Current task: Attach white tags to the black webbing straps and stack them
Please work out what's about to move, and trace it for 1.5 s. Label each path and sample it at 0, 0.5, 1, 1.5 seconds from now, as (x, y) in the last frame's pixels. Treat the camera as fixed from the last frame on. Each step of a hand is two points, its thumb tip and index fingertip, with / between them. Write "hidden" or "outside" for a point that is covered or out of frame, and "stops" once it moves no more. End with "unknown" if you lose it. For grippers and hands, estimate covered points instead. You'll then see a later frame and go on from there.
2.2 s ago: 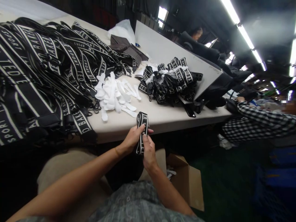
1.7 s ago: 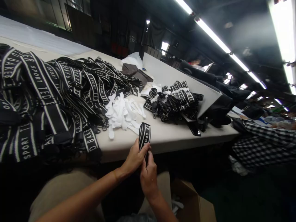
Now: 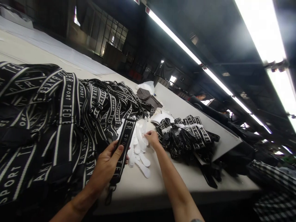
black webbing strap with white lettering: (123, 150) (149, 172) (153, 185) (149, 181)
white tag: (145, 139) (146, 150) (148, 164) (150, 189)
left hand: (127, 144)/(127, 145) (150, 174)/(150, 170) (152, 190)/(150, 184) (152, 181)/(152, 183)
right hand: (146, 135)/(147, 136) (155, 155)/(154, 161) (154, 180)/(156, 188) (150, 189)/(150, 184)

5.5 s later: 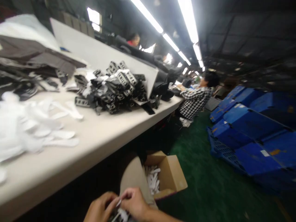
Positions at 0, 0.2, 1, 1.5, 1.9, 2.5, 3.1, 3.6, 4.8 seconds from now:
black webbing strap with white lettering: (118, 215) outside outside outside outside outside outside outside (98, 178)
white tag: (121, 208) (122, 210) (120, 210) (123, 210) (120, 206) (120, 204) (121, 204) (122, 206) (95, 172)
left hand: (122, 198)/(119, 204) (119, 204)/(119, 206) (120, 208)/(121, 211) (120, 203)/(120, 210) (118, 202)/(118, 209) (117, 202)/(119, 207) (122, 199)/(119, 205) (121, 200)/(121, 207) (90, 168)/(90, 170)
right hand: (116, 205)/(121, 203) (118, 204)/(123, 204) (119, 207)/(123, 208) (125, 210)/(126, 211) (119, 206)/(123, 208) (118, 207)/(122, 206) (121, 203)/(124, 205) (122, 199)/(125, 211) (99, 170)/(103, 175)

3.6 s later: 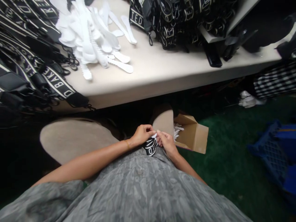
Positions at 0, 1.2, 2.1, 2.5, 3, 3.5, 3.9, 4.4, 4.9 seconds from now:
black webbing strap with white lettering: (151, 145) (143, 109) (144, 117) (158, 110) (158, 72) outside outside hidden hidden
white tag: (155, 135) (141, 103) (145, 110) (154, 109) (153, 78) outside hidden hidden hidden
left hand: (155, 132)/(154, 135) (139, 98)/(138, 99) (145, 104)/(143, 110) (155, 103)/(152, 108) (143, 70)/(143, 84) (139, 73)/(140, 86) (137, 75)/(137, 86) (122, 62)/(127, 72) (114, 59)/(119, 66)
right hand: (156, 131)/(156, 138) (145, 103)/(146, 108) (148, 108)/(148, 114) (158, 109)/(151, 110) (165, 76)/(161, 74) outside outside outside outside

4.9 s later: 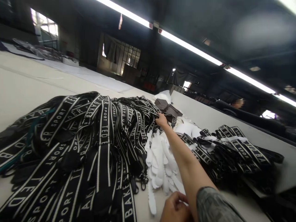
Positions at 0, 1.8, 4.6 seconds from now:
left hand: (192, 206)/(187, 204) outside outside
right hand: (157, 119)/(157, 113) (186, 136)/(188, 132) unknown

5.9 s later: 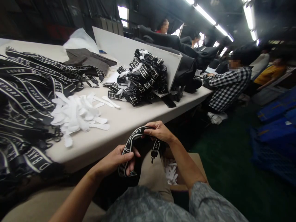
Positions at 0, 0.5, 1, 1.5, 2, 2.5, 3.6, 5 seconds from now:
black webbing strap with white lettering: (137, 134) (118, 144) (107, 145) (104, 148) (97, 141) (94, 147) (107, 148) (120, 133)
left hand: (136, 154)/(139, 156) (106, 148)/(112, 132) (105, 131)/(104, 123) (103, 130)/(99, 124) (95, 119)/(98, 117) (82, 124)/(78, 117) (77, 142)/(79, 132) unknown
right hand: (144, 131)/(141, 131) (126, 149)/(127, 141) (120, 169)/(117, 162) (121, 166)/(122, 160) (121, 163)/(118, 165) (121, 158)/(120, 164) (135, 152)/(135, 153) (117, 135)/(115, 132)

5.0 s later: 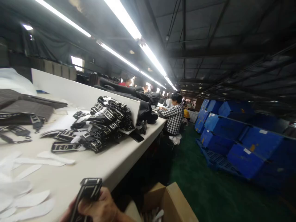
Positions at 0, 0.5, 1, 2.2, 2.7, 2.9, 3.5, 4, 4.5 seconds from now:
black webbing strap with white lettering: (86, 200) (60, 221) (8, 220) outside outside (31, 218) outside outside (48, 216)
white tag: hidden hidden hidden outside (37, 155) (51, 139) (44, 191) (80, 201) outside
right hand: (85, 204)/(74, 204) (46, 216)/(60, 208) (54, 151)/(39, 159) outside/(8, 183) (31, 142)/(33, 145) (37, 127)/(38, 130) (17, 208)/(27, 204) (56, 212)/(58, 210) outside

